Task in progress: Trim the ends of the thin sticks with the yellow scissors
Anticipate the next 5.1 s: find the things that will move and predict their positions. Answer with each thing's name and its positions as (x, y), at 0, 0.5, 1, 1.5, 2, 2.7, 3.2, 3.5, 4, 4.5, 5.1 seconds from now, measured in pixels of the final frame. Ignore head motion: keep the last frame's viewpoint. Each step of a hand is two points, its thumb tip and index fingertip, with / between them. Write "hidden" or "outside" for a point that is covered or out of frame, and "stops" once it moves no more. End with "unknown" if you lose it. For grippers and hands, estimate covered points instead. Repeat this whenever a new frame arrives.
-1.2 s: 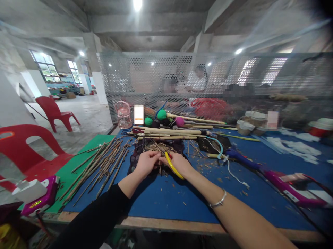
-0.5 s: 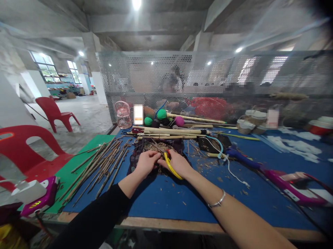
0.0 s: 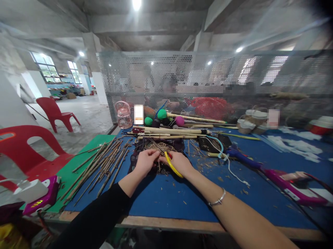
left hand: (160, 152)/(161, 153) (162, 152)/(161, 154) (161, 152)/(162, 156) stops

